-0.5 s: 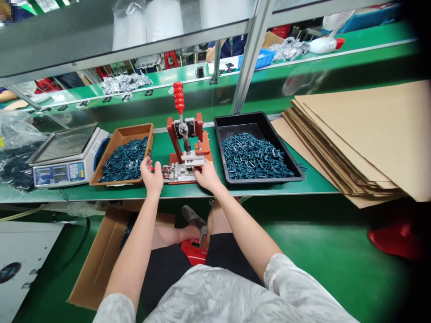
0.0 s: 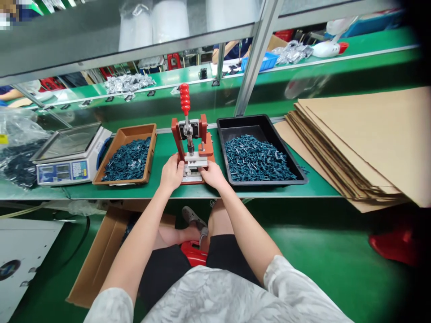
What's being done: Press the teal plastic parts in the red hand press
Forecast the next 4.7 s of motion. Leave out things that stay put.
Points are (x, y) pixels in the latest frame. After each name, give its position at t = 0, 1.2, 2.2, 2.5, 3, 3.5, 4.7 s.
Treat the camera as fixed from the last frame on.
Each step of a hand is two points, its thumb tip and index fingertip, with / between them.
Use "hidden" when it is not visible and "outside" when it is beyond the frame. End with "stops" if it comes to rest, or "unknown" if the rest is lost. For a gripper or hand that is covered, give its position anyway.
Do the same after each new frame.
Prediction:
left hand: (183, 160)/(182, 153) (200, 94)/(194, 80) (163, 174)/(158, 169) (174, 217)/(178, 207) (128, 241)/(140, 235) (127, 179)/(126, 177) (126, 166)/(127, 162)
right hand: (200, 167)/(197, 165) (199, 169)/(198, 167) (199, 171)/(198, 169) (178, 217)/(179, 218) (178, 232)/(178, 225) (240, 170)/(238, 171) (205, 185)/(197, 183)

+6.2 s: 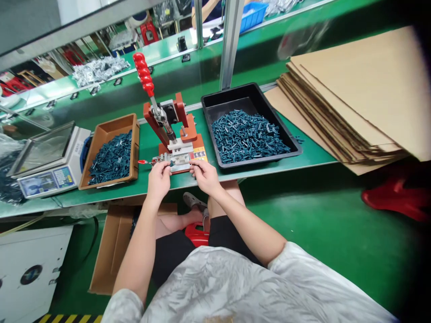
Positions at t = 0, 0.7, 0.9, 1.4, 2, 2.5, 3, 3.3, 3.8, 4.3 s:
red ribbed press lever: (143, 74) (143, 74) (143, 74) (143, 74) (143, 74) (143, 74) (143, 74) (143, 74) (143, 74) (156, 118)
left hand: (169, 167)/(172, 164) (177, 157)/(179, 157) (177, 157)/(179, 157) (182, 164)/(180, 159) (181, 164)/(180, 158) (181, 164)/(180, 157) (139, 151)/(142, 147) (170, 156)/(158, 144) (145, 137)/(136, 115) (188, 123)/(191, 117)
right hand: (193, 165)/(189, 162) (192, 166)/(191, 164) (192, 165)/(191, 162) (191, 162)/(190, 162) (185, 157)/(183, 157) (185, 158)/(179, 155) (185, 158)/(181, 157) (188, 157)/(183, 156) (190, 157)/(186, 149) (187, 156)/(184, 151)

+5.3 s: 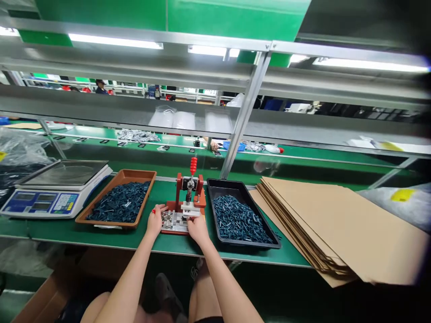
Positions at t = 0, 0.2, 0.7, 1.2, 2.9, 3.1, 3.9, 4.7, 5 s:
teal plastic clip: hidden hidden hidden hidden hidden hidden hidden (144, 215) (178, 219)
thin teal plastic piece: hidden hidden hidden hidden hidden hidden (238, 219) (193, 230) (196, 228)
left hand: (157, 204)/(165, 206) (159, 212)/(155, 207) outside outside (133, 211)/(127, 210) (130, 209)/(126, 208) unknown
right hand: (188, 216)/(185, 211) (192, 218)/(189, 217) outside (230, 221)/(229, 217) (229, 226)/(224, 226) (230, 225)/(225, 223) (238, 220)/(236, 217) (197, 231)/(194, 228) (199, 231)/(195, 228)

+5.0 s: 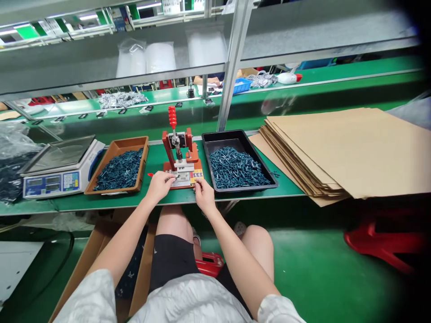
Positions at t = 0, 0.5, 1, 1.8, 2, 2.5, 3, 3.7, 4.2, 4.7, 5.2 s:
red ribbed press lever: (172, 117) (172, 117) (172, 117) (172, 117) (172, 117) (172, 117) (171, 144) (172, 109) (174, 118) stops
teal plastic clip: (175, 178) hidden hidden hidden hidden hidden hidden hidden hidden hidden (165, 242)
left hand: (174, 179)/(175, 179) (180, 175)/(182, 174) (180, 182)/(181, 178) (154, 163)/(156, 158) (175, 165)/(173, 159) (161, 129)/(162, 124) (180, 137)/(180, 145) (174, 102)/(182, 104) (169, 171)/(172, 172) (155, 180)/(149, 175) (161, 234)/(167, 236)
right hand: (196, 184)/(193, 182) (195, 183)/(193, 182) (186, 175)/(184, 174) (186, 176)/(183, 175) (189, 175)/(186, 173) (188, 174)/(184, 173) (190, 176)/(183, 171) (190, 173)/(187, 175) (187, 176)/(185, 173) (189, 173)/(186, 171) (169, 240)/(162, 239)

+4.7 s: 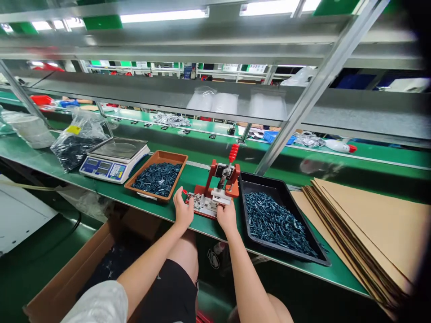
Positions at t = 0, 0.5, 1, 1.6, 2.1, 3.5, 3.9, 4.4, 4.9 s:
teal plastic clip: hidden hidden hidden hidden hidden hidden (180, 185) (208, 196) hidden
left hand: (191, 196)/(184, 190) (177, 255)/(179, 260) (141, 221)/(144, 218) (168, 185)/(164, 185) (167, 184)/(166, 183) (166, 177)/(166, 176) (177, 186)/(180, 183) (207, 197)/(208, 196) unknown
right hand: (222, 203)/(218, 199) (184, 266)/(177, 261) (258, 219)/(257, 219) (259, 221)/(256, 217) (264, 221)/(261, 217) (227, 219)/(226, 220) (225, 220)/(222, 216) stops

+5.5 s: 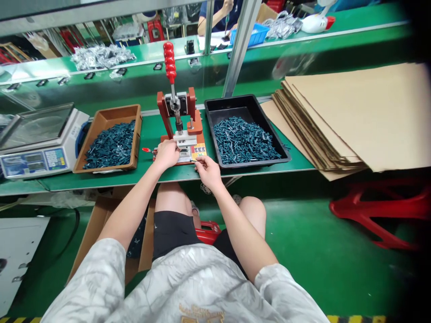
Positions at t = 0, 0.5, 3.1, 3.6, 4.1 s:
red ribbed press lever: (170, 62) (170, 62) (175, 91) (172, 85) (169, 79)
left hand: (178, 147)/(180, 146) (182, 156)/(182, 151) (184, 89)/(183, 75) unknown
right hand: (195, 161)/(195, 160) (192, 151)/(188, 152) (188, 148)/(186, 140) unknown

